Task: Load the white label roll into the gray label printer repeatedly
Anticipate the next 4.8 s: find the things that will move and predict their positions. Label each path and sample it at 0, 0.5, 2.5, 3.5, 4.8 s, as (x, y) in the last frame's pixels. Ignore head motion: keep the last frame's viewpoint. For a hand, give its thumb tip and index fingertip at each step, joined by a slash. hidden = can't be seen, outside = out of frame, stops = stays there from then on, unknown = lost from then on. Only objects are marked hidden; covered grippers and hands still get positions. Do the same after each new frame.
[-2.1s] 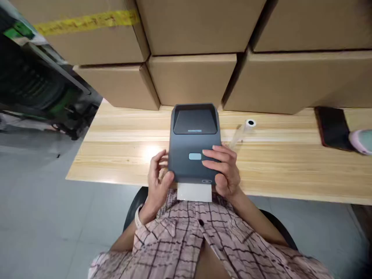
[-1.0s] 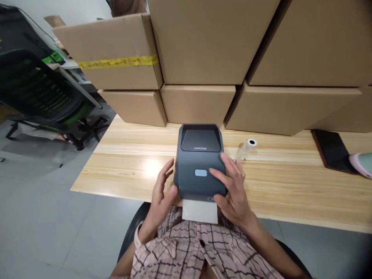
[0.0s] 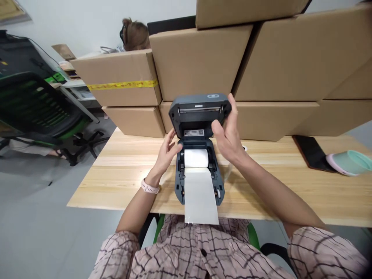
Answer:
gray label printer: (198, 151) (197, 145) (198, 148) (198, 143) (197, 143)
small white label roll: (244, 149) (244, 149) hidden (195, 163) (194, 163)
left hand: (182, 144)/(175, 127) (187, 164)/(179, 137) (186, 165)/(179, 138) (186, 166)/(178, 138) (190, 164)/(178, 137)
right hand: (214, 122)/(237, 91) (202, 121)/(217, 89) unknown

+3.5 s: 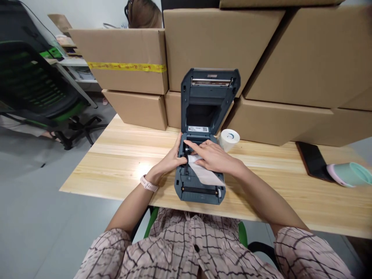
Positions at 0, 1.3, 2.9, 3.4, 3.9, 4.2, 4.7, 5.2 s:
gray label printer: (202, 139) (201, 139) (201, 138) (201, 139) (202, 163) stops
small white label roll: (196, 160) (196, 159) (196, 159) (200, 211) stops
left hand: (187, 161)/(180, 132) (191, 160)/(182, 131) (195, 159)/(182, 131) (181, 139)/(180, 131) (167, 144)/(175, 134) (191, 194)/(202, 178) (172, 203)/(175, 220) (198, 210)/(189, 227)
right hand: (196, 161)/(185, 142) (200, 185)/(192, 176) (200, 212)/(190, 183) (273, 48)/(260, 40) (233, 191)/(209, 171) (222, 191)/(204, 178) (223, 191)/(203, 179) (219, 197)/(202, 175)

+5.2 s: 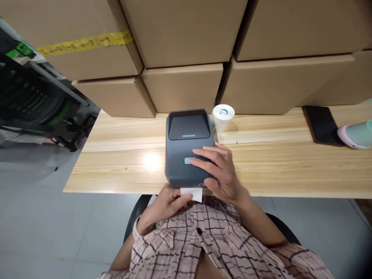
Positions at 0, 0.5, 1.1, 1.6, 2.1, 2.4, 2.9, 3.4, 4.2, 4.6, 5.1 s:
gray label printer: (189, 149) (189, 150) (188, 133) (187, 124) (188, 121) (189, 119) (189, 121) (188, 122) (186, 127) (185, 115) (185, 118)
large white label roll: (223, 117) (223, 117) (223, 117) (223, 117) (223, 117) (223, 117) (223, 117) (223, 117) (198, 131) (185, 138) (183, 139)
small white label roll: (192, 195) (188, 144) (188, 144) (188, 144) (189, 144) (189, 146) (248, 128) (239, 131) stops
left hand: (192, 195)/(186, 211) (156, 178)/(160, 173) (176, 142)/(169, 120) (178, 146)/(169, 122) (178, 146)/(167, 121) (174, 148)/(164, 120) (175, 146)/(166, 120) stops
right hand: (206, 183)/(189, 162) (205, 190)/(201, 159) (205, 108)/(228, 21) (189, 104)/(179, 95) (189, 141)/(189, 142) (192, 145)/(182, 145) (243, 135)/(241, 126) (237, 127)/(233, 104) unknown

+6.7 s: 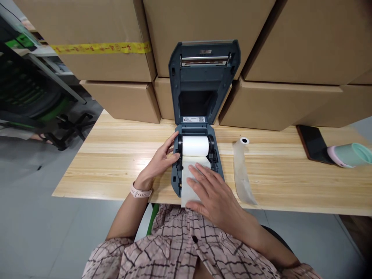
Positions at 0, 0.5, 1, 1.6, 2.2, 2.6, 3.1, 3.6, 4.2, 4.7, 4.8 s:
gray label printer: (197, 127) (197, 127) (197, 141) (198, 157) (196, 156) (196, 155) (197, 156) (196, 156) (198, 157) (200, 156) (202, 149)
large white label roll: (195, 146) (196, 147) (196, 147) (196, 147) (196, 147) (201, 204) stops
left hand: (181, 153)/(179, 131) (161, 121)/(161, 105) unknown
right hand: (185, 203)/(187, 181) (195, 238)/(190, 209) (251, 213)/(253, 197) (224, 187)/(204, 162) (220, 181)/(202, 168) (220, 181)/(205, 170) (220, 181)/(204, 170) (199, 187)/(196, 174) (224, 196)/(226, 164) unknown

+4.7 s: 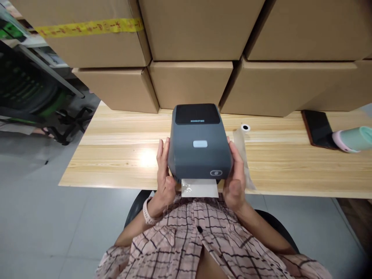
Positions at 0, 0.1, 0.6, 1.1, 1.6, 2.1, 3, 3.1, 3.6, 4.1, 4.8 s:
gray label printer: (199, 143) (201, 136) (196, 115) (197, 112) (195, 110) (196, 119) (196, 118) stops
large white label roll: (199, 188) (199, 188) (199, 188) (191, 133) (199, 135) (235, 117) (228, 119) stops
small white label roll: (245, 129) (245, 129) (245, 129) (245, 129) (245, 129) (236, 132) (226, 134) (203, 137) (191, 141) stops
left hand: (168, 177)/(168, 141) (162, 163)/(168, 128) (186, 143)/(173, 113) (178, 142)/(175, 121) (176, 142)/(178, 124) (176, 143)/(178, 124) (176, 143)/(176, 123) (176, 143)/(176, 122) (178, 143)/(178, 123) (181, 142)/(178, 123) (186, 140)/(179, 123)

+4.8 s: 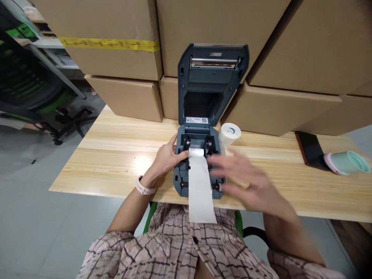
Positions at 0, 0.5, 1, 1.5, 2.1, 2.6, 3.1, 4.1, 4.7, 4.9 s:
gray label printer: (201, 129) (202, 130) (205, 159) (204, 158) (206, 160) (204, 167) (200, 164) (203, 153) (203, 135) (202, 129)
small white label roll: (196, 153) (196, 153) (196, 153) (196, 153) (194, 204) (192, 195) stops
left hand: (189, 151)/(183, 134) (188, 151)/(182, 134) (178, 171)/(191, 151) (190, 183)/(203, 171) (200, 205)/(192, 219) (197, 201)/(189, 213) (166, 190)/(167, 177) unknown
right hand: (219, 180)/(211, 167) (252, 31)/(224, 50) (223, 186)/(207, 176) (223, 191)/(205, 176) (224, 188)/(206, 179) (206, 185)/(199, 169) (194, 187)/(197, 170) (228, 196)/(230, 164) (228, 118)/(231, 97) (225, 104)/(230, 85)

